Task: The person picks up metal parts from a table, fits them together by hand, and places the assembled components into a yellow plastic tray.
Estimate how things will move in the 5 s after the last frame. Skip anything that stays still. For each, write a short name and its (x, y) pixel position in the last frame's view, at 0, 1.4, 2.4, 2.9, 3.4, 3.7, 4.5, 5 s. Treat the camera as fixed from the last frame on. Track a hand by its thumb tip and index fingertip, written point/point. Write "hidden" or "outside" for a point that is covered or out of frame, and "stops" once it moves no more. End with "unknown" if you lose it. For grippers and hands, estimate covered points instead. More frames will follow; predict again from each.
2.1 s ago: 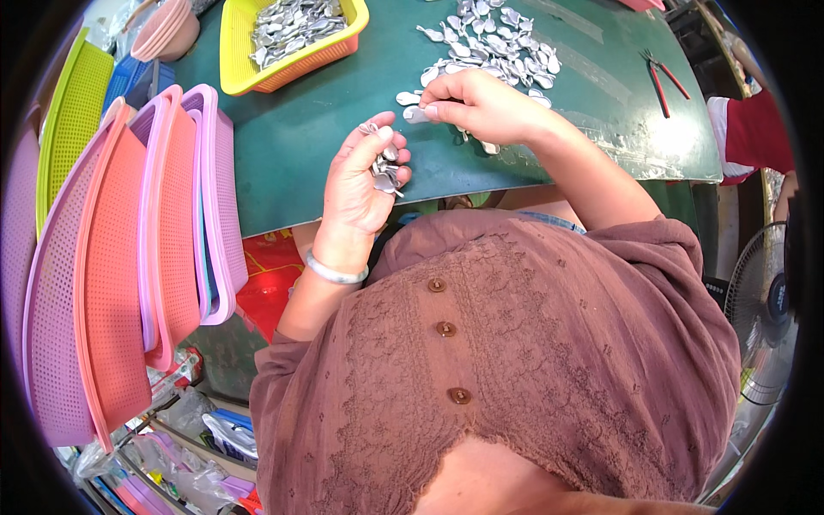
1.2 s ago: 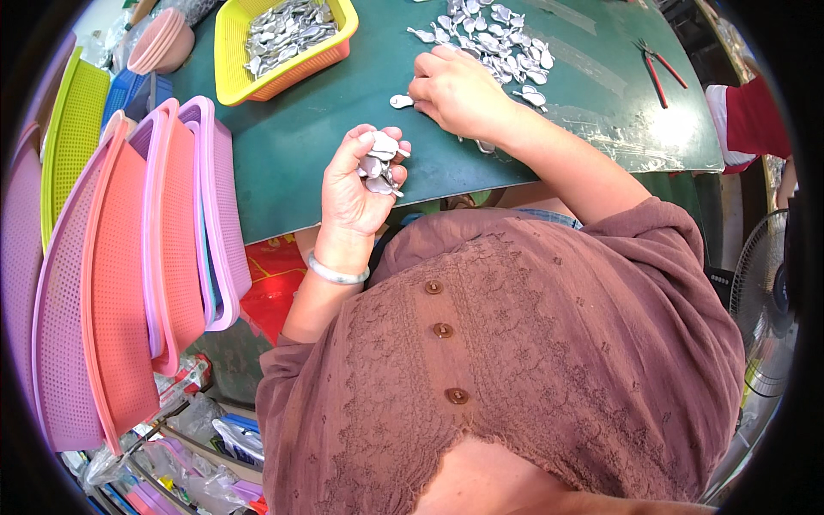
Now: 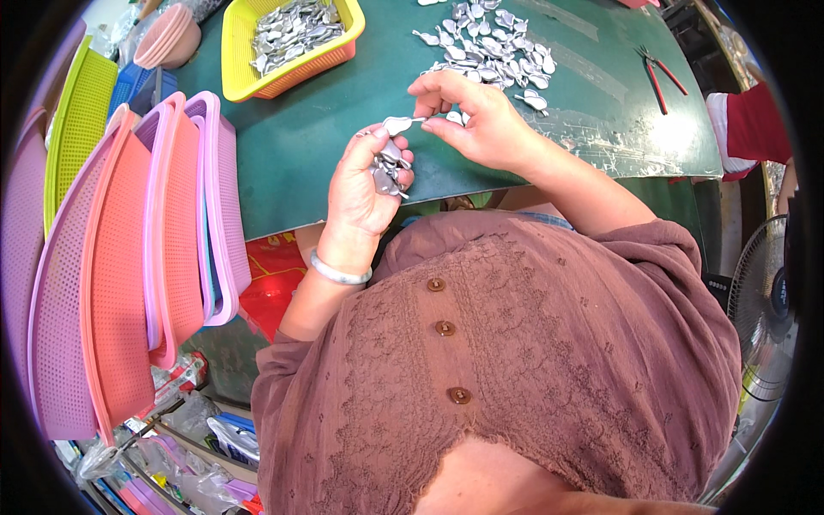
silver teardrop metal part: hidden hidden (428, 99) (398, 124) (400, 137) (406, 134) hidden hidden
silver teardrop metal part: hidden hidden hidden (430, 98) (430, 98) (430, 98) (431, 113) (403, 140)
left hand: (378, 130)/(385, 127) (415, 85)/(407, 69) (416, 96)/(435, 90) (396, 108)/(405, 110) (403, 103)/(409, 101) (410, 102)/(416, 99) (410, 103)/(428, 106) (397, 111)/(407, 115)
right hand: (430, 126)/(414, 91) (490, 110)/(488, 101) (468, 100)/(466, 84) (450, 100)/(445, 92) (442, 92)/(443, 88) (447, 91)/(445, 89) (446, 106)/(447, 115) (467, 125)/(454, 108)

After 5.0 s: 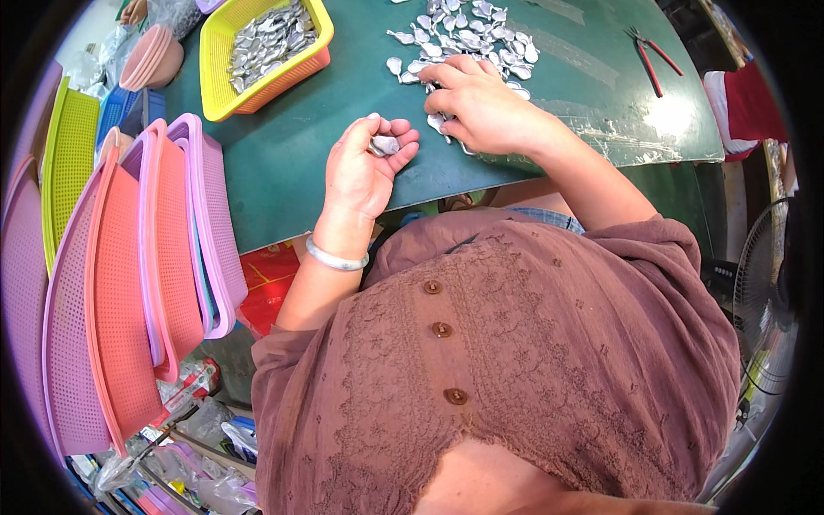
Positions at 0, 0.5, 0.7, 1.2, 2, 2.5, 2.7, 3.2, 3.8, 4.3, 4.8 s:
handful of silver metal parts: (382, 145) (388, 153) (391, 154) (392, 146) (368, 141) (376, 144) (380, 142) (414, 157) (416, 153) (418, 156) (411, 141)
silver teardrop metal part: (435, 124) (446, 127) (422, 117) (398, 140) hidden hidden hidden hidden hidden hidden hidden
silver teardrop metal part: (394, 66) (394, 66) (394, 66) (394, 66) (372, 99) (386, 121) (382, 132) hidden hidden hidden hidden
silver teardrop metal part: (469, 149) (469, 149) (469, 149) (469, 149) (469, 149) (469, 149) (472, 146) (464, 135) (422, 151) hidden hidden
silver teardrop metal part: hidden hidden hidden hidden hidden hidden hidden hidden (465, 119) (450, 117) (423, 135)
left hand: (374, 116)/(385, 119) (389, 123)/(395, 124) (389, 121)/(401, 123) (380, 117)/(395, 123) (357, 109)/(369, 104) (365, 115)/(380, 106) (365, 118)/(382, 113) (412, 130)/(418, 120) (406, 120)/(418, 129) (421, 121)/(426, 121) (393, 115)/(408, 115)
right hand: (449, 123)/(434, 107) (452, 126)/(450, 116) (441, 123)/(449, 112) (428, 85)/(425, 69) (404, 94)/(404, 87) (449, 102)/(445, 86) (471, 135)/(486, 121) (470, 135)/(477, 144) (480, 124)/(489, 110) (468, 126)/(477, 117) (465, 135)/(469, 117)

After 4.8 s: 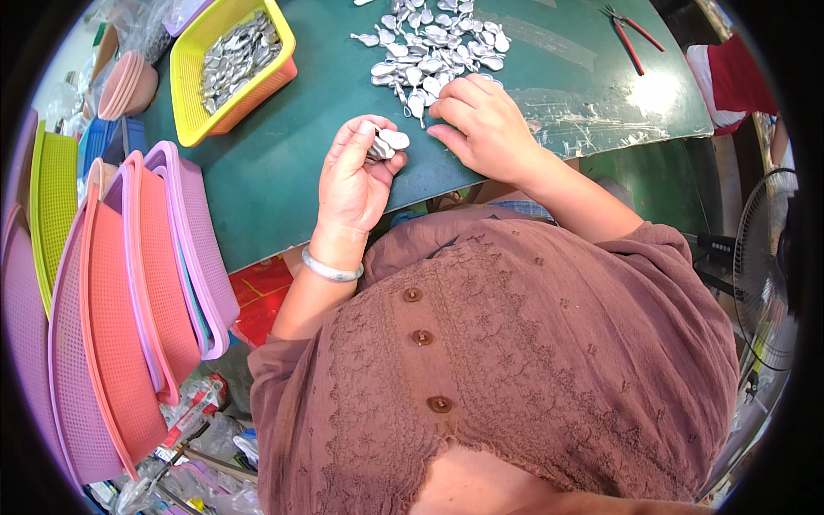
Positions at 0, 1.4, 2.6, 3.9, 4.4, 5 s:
silver teardrop metal part: (416, 106) (393, 134) hidden hidden hidden hidden
silver teardrop metal part: hidden (411, 105) (390, 124) hidden hidden hidden
silver teardrop metal part: hidden hidden (438, 100) (401, 114) (386, 129) (400, 141)
left hand: (362, 122)/(377, 121) (370, 126)/(381, 120) (375, 122)/(382, 120) (387, 114)/(399, 110) (370, 123)/(386, 106) (384, 119)/(401, 114)
right hand: (438, 134)/(441, 116) (438, 118)/(436, 104) (447, 111)/(446, 95) (437, 135)/(439, 125) (438, 110)/(447, 95) (442, 96)/(443, 101)

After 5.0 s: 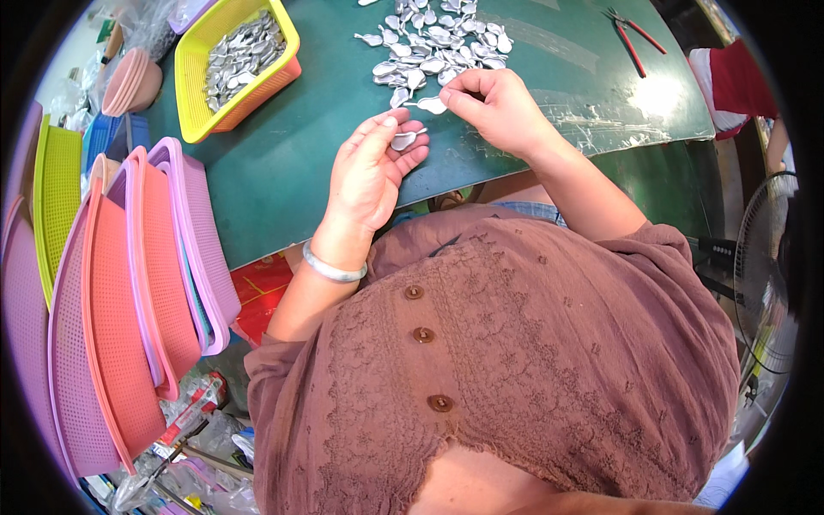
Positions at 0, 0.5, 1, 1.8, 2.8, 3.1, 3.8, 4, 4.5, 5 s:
handful of silver metal parts: hidden (405, 139) (403, 150) (396, 157) (401, 156) (396, 156) (391, 164) stops
silver teardrop metal part: (433, 106) (407, 138) hidden hidden hidden hidden hidden hidden hidden hidden
silver teardrop metal part: (447, 77) (447, 82) (424, 100) hidden hidden hidden hidden hidden hidden hidden
silver teardrop metal part: hidden hidden hidden (445, 77) (417, 84) (411, 112) (406, 133) (405, 133) (402, 139) hidden
right hand: (446, 97)/(447, 101) (461, 91)/(468, 89) (452, 118)/(455, 109) (451, 80)/(450, 58) (432, 81)/(425, 87) (433, 81)/(430, 85) (440, 81)/(428, 71) (436, 84)/(423, 70) (430, 85)/(424, 78) (418, 92)/(415, 95)

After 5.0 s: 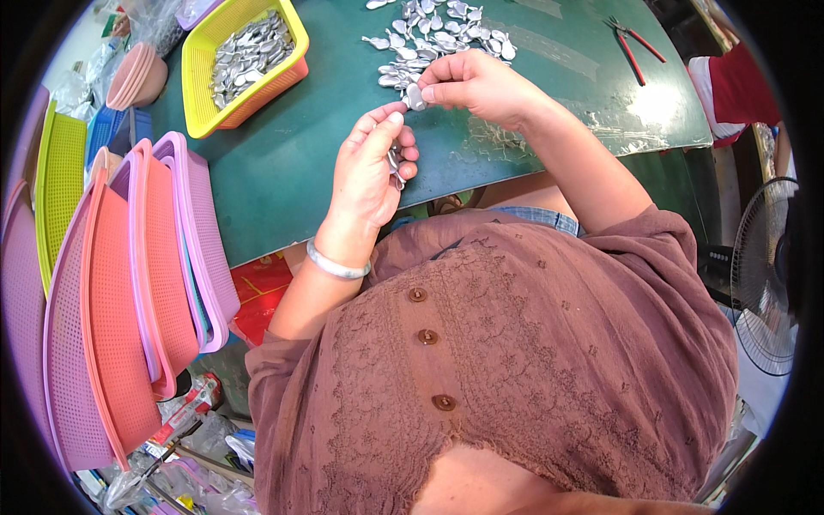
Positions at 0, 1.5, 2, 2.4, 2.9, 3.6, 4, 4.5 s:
silver teardrop metal part: hidden (412, 105) (394, 134) hidden hidden hidden hidden hidden
silver teardrop metal part: hidden hidden (420, 88) (411, 100) (399, 121) hidden hidden hidden
silver teardrop metal part: (407, 103) (407, 103) (407, 103) (407, 103) (407, 103) (402, 107) (399, 116) (384, 147)
left hand: (396, 113)/(402, 111) (397, 108)/(403, 101) (383, 123)/(392, 115) (394, 120)/(394, 114) (384, 118)/(388, 119) (388, 119)/(389, 110) (386, 114)/(388, 111) (375, 120)/(380, 122)
right hand: (423, 96)/(420, 98) (434, 103)/(427, 109) (436, 92)/(433, 80) (424, 100)/(427, 103) (424, 97)/(419, 91) (413, 106)/(411, 110) (411, 107)/(409, 110) (407, 81)/(410, 69)

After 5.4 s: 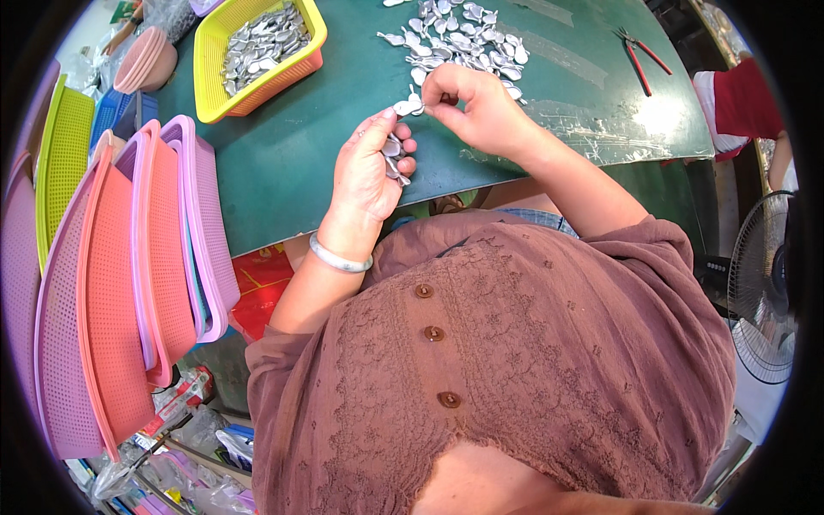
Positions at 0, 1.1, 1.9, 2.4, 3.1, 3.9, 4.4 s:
handful of silver metal parts: (393, 157) (383, 155) (391, 151) (258, 50) hidden hidden hidden
silver teardrop metal part: (404, 108) (385, 141) hidden hidden hidden hidden hidden
silver teardrop metal part: (415, 99) (415, 99) (401, 113) hidden hidden hidden hidden
silver teardrop metal part: hidden hidden hidden hidden (423, 71) (405, 105) (385, 119)
left hand: (386, 114)/(397, 113) (378, 119)/(381, 112) (379, 108)/(387, 106) (236, 28)/(250, 25) (381, 96)/(384, 86) (395, 102)/(400, 98) (379, 103)/(383, 98)
right hand: (432, 108)/(436, 103) (424, 108)/(430, 96) (407, 102)/(410, 111) (447, 70)/(440, 56) (436, 73)/(434, 66) (434, 60)/(434, 50) (418, 63)/(419, 64)

